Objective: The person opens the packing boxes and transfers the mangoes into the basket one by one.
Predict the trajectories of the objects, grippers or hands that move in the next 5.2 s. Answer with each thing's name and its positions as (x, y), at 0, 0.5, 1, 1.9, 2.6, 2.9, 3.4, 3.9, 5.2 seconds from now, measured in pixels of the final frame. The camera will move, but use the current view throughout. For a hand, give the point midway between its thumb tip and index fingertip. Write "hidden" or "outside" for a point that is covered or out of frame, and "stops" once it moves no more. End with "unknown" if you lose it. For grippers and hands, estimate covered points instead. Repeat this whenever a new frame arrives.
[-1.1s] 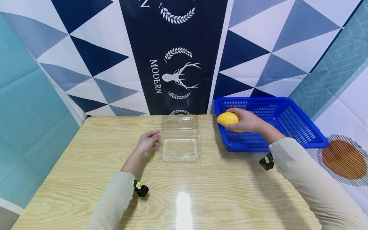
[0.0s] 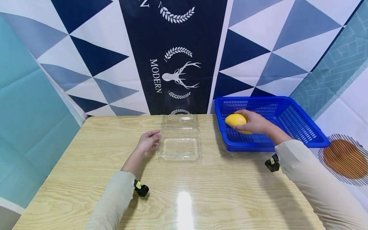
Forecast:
yellow mango: (239, 123) (241, 124) (243, 126) (249, 128) (251, 130) (251, 130) (251, 131) stops
right hand: (240, 120) (243, 121) (244, 123) (251, 124) (252, 126) (253, 127) (252, 128) (252, 129) (252, 131)

